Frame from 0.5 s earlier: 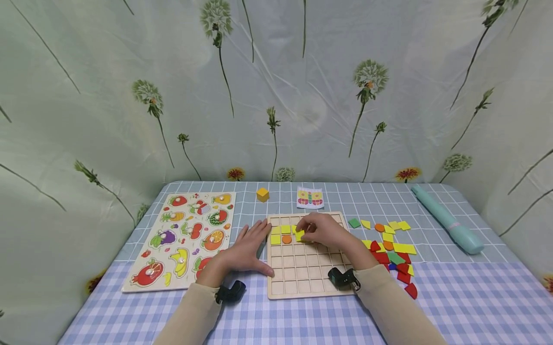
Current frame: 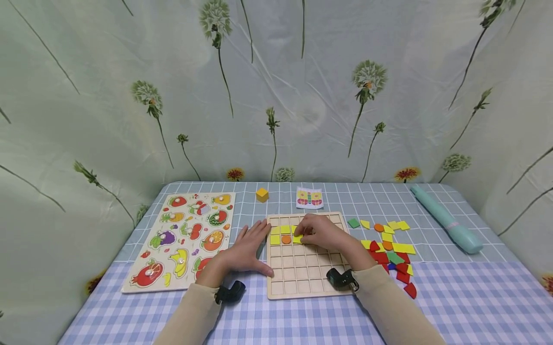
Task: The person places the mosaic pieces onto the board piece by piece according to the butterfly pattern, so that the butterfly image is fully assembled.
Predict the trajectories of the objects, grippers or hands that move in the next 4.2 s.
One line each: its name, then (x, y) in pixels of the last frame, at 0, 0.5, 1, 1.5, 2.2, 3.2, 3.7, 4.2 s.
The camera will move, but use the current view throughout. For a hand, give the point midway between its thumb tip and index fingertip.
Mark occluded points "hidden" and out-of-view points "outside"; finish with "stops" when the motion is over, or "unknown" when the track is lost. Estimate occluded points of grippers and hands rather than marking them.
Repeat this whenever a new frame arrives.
yellow square tile: (365, 244) (365, 244) (365, 244) (365, 244) (365, 244) (325, 233) (302, 244) (298, 249)
right hand: (295, 241) (293, 239) (292, 239) (299, 238) (361, 247) (323, 232) (301, 244) (296, 249)

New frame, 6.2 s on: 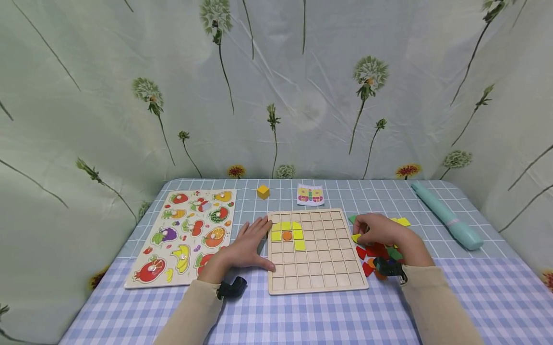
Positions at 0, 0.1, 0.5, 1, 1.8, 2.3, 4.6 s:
yellow quarter-circle tile: (356, 237) (356, 237) (340, 229) (302, 233) (276, 244) stops
right hand: (355, 240) (354, 239) (337, 231) (299, 236) (271, 244) (273, 246) (385, 229)

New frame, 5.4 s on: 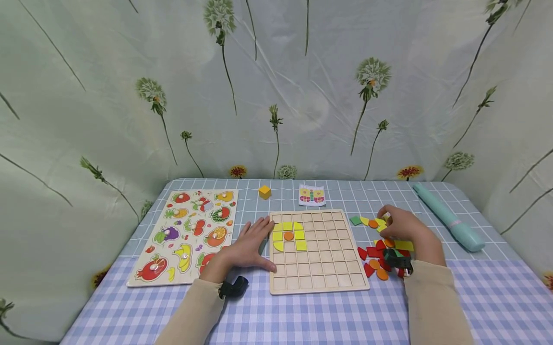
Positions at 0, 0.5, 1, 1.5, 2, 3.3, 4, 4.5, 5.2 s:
yellow square tile: (381, 228) (361, 219) (321, 221) (294, 240) (289, 246) stops
orange round tile: (373, 224) (373, 224) (373, 224) (373, 224) (373, 224) hidden (372, 222) (374, 219) (335, 209)
right hand: (378, 230) (357, 220) (319, 222) (290, 239) (285, 246) (335, 214) (367, 221) (369, 220) (334, 207)

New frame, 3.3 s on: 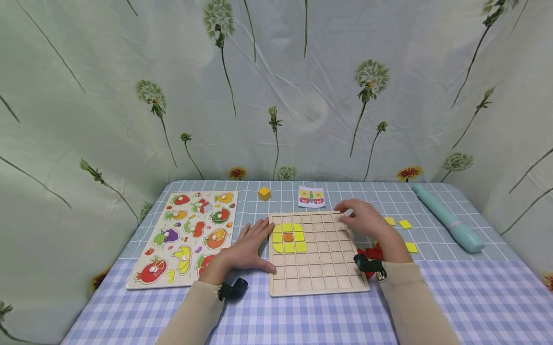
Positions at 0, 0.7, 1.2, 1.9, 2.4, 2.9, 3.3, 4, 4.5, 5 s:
orange round tile: hidden (372, 223) (373, 220) (335, 210) (312, 223) (308, 227) stops
right hand: (335, 215) (366, 223) (369, 222) (334, 208) (311, 223) (306, 226) (307, 225) (345, 214) (353, 224) (350, 216)

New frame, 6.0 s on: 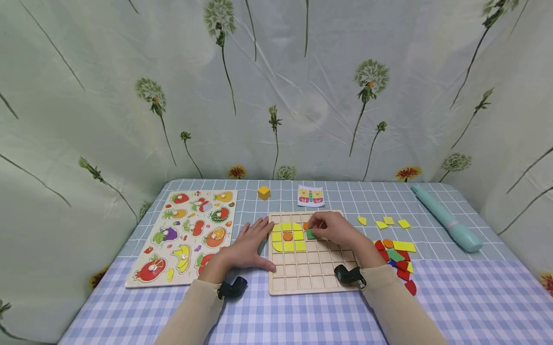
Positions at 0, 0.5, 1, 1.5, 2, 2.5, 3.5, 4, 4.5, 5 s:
green square tile: (395, 256) (395, 256) (395, 256) (395, 256) (395, 256) (395, 255) (375, 233) (345, 233) (326, 236) (316, 243)
right hand: (308, 232) (307, 236) (313, 240) (350, 242) (384, 252) (395, 257) (369, 239) (343, 234) (323, 239) (313, 245)

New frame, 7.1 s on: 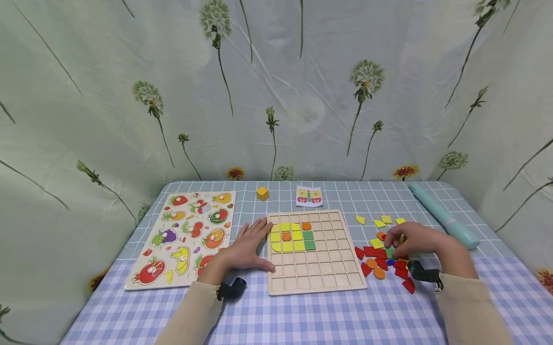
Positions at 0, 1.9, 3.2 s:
green square tile: (390, 252) (312, 251) (312, 256)
right hand: (389, 256) (310, 252) (352, 256)

